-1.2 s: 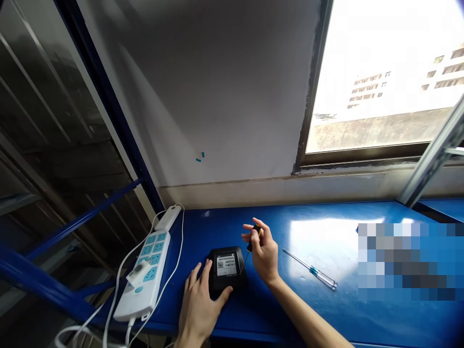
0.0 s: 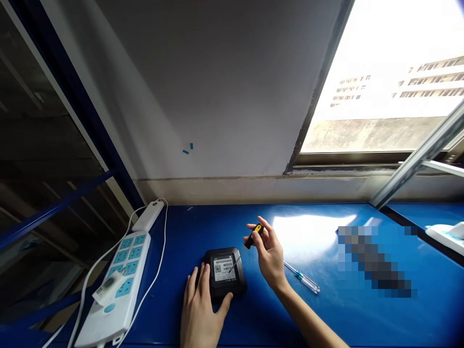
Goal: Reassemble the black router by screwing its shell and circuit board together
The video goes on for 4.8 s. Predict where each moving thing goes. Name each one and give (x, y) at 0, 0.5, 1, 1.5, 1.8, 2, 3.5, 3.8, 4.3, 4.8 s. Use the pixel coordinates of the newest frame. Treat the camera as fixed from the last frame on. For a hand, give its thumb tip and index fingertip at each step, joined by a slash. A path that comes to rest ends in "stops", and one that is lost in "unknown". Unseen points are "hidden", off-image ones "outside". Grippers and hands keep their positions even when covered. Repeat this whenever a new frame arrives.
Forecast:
black and yellow screwdriver: (251, 239) (236, 249) (236, 251) (238, 250) (238, 249) (238, 247) (241, 249) (239, 252) (248, 242) (256, 244)
left hand: (222, 289)/(208, 265) (224, 292)/(210, 266) (222, 293)/(210, 266) (222, 293)/(209, 267) (222, 293)/(209, 268) (221, 295)/(210, 268) (221, 296)/(210, 268) (222, 295)/(210, 269) (223, 293)/(209, 270) (221, 293)/(214, 272)
right hand: (255, 232)/(257, 219) (239, 245)/(243, 231) (239, 246)/(242, 233) (244, 243)/(242, 230) (243, 242)/(239, 231) (245, 241)/(241, 229) (250, 242)/(245, 228) (239, 244)/(242, 228) (252, 233)/(259, 222) (251, 240)/(249, 230)

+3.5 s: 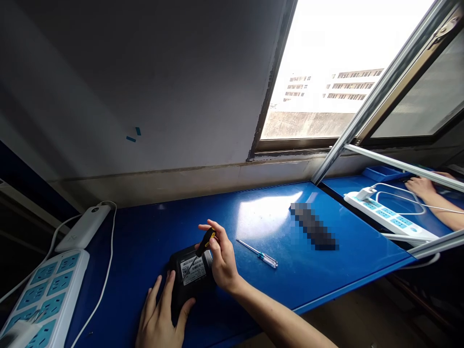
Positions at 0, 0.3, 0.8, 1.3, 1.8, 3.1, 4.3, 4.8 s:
black and yellow screwdriver: (203, 246) (200, 250) (203, 239) (214, 237) (201, 249) stops
clear blue-handled screwdriver: (260, 255) (260, 255) (260, 255) (260, 255) (261, 255) (225, 256) (222, 264) (227, 259)
left hand: (187, 297)/(173, 271) (187, 297)/(173, 272) (187, 296)/(172, 273) (185, 297)/(177, 275) (186, 298)/(177, 273) (180, 299)/(179, 275) stops
right hand: (213, 236)/(208, 222) (202, 240)/(205, 222) (216, 226)/(222, 213) (217, 231)/(215, 221) (267, 266)/(269, 252) (232, 254)/(234, 237) (229, 263)/(234, 254) (232, 257)/(239, 249)

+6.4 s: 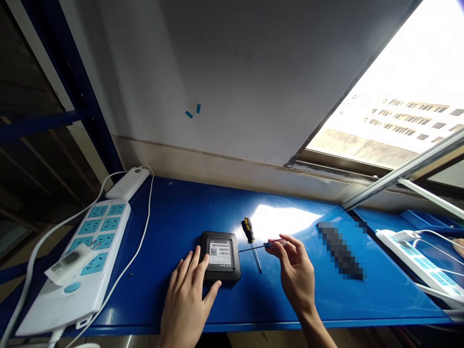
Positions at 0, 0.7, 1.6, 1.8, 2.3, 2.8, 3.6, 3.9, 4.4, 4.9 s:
clear blue-handled screwdriver: (268, 245) (258, 240) (280, 248) stops
black router cover with label and inner metal plate: (220, 255) (220, 255) (221, 256) (221, 256) (220, 256) (220, 257) (221, 258) (220, 257) (223, 258) (230, 257)
left hand: (214, 278)/(208, 255) (212, 278)/(208, 255) (213, 279)/(209, 255) (212, 278)/(207, 254) (215, 278)/(200, 247) (210, 279)/(200, 249) (213, 279)/(200, 249) (213, 280)/(199, 249) (211, 280)/(199, 249) (221, 286)/(221, 232)
right hand: (276, 244)/(278, 237) (264, 237)/(266, 233) (284, 252)/(289, 256) (275, 252)/(279, 252) (229, 235)/(230, 235) (224, 223)/(231, 238) (222, 221)/(232, 240) (231, 260)/(232, 236) (239, 290)/(237, 230) (242, 298)/(239, 221)

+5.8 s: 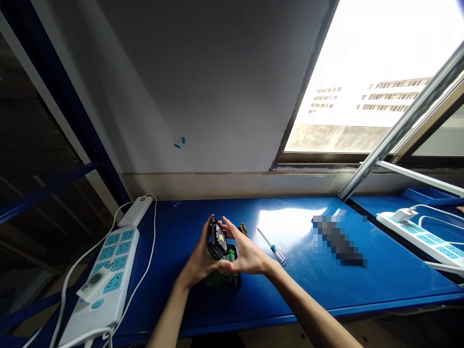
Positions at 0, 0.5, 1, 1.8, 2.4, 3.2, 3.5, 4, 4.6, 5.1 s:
black and yellow screwdriver: (244, 230) (244, 230) (244, 230) (244, 230) (244, 230) (244, 230) (244, 230) (245, 234) (255, 233) (251, 235)
black router cover with label and inner metal plate: (218, 240) (218, 227) (217, 227) (216, 227) (216, 233) (230, 221) (227, 271) stops
black router shell with green circuit board: (223, 274) (220, 270) (195, 282) (187, 282) (187, 283) (185, 281) (181, 277) (174, 278) stops
left hand: (234, 263)/(213, 215) (215, 295)/(204, 246) (182, 310)/(180, 254) (176, 312)/(173, 254) (176, 312)/(174, 255) (175, 308)/(171, 254) (169, 304)/(165, 252) (210, 299)/(208, 264) (229, 286)/(222, 262) (229, 287)/(221, 264)
right hand: (220, 274)/(224, 217) (223, 248)/(224, 206) (223, 246)/(222, 207) (220, 246)/(219, 209) (221, 252)/(220, 211) (234, 242)/(236, 201) (239, 301)/(227, 240) (238, 234)/(239, 217) (257, 231)/(265, 215) (252, 235)/(256, 220)

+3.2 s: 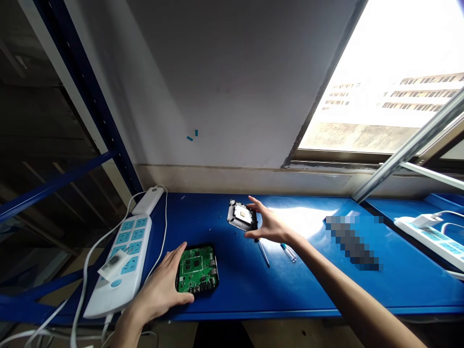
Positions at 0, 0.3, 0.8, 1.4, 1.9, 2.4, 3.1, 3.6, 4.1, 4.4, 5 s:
black and yellow screwdriver: (262, 250) (262, 250) (255, 229) (267, 229) (262, 232) (262, 232) (255, 232) stops
black router cover with label and inner metal plate: (242, 216) (239, 263) stops
black router shell with green circuit board: (197, 270) (192, 266) (186, 266) stops
left hand: (188, 294)/(183, 243) (182, 290)/(177, 241) (222, 288)/(219, 255) (240, 278)/(232, 255) (239, 278)/(231, 257) (238, 277)/(231, 256) (240, 278)/(229, 255) (246, 284)/(229, 249) stops
right hand: (246, 236)/(248, 196) (250, 293)/(238, 233) (248, 228)/(250, 212) (270, 227)/(279, 212) (264, 230)/(270, 215) (264, 231)/(271, 217) (249, 230)/(255, 225) (256, 229)/(253, 224) (259, 229)/(253, 222) (250, 231)/(250, 229) (255, 228)/(249, 223)

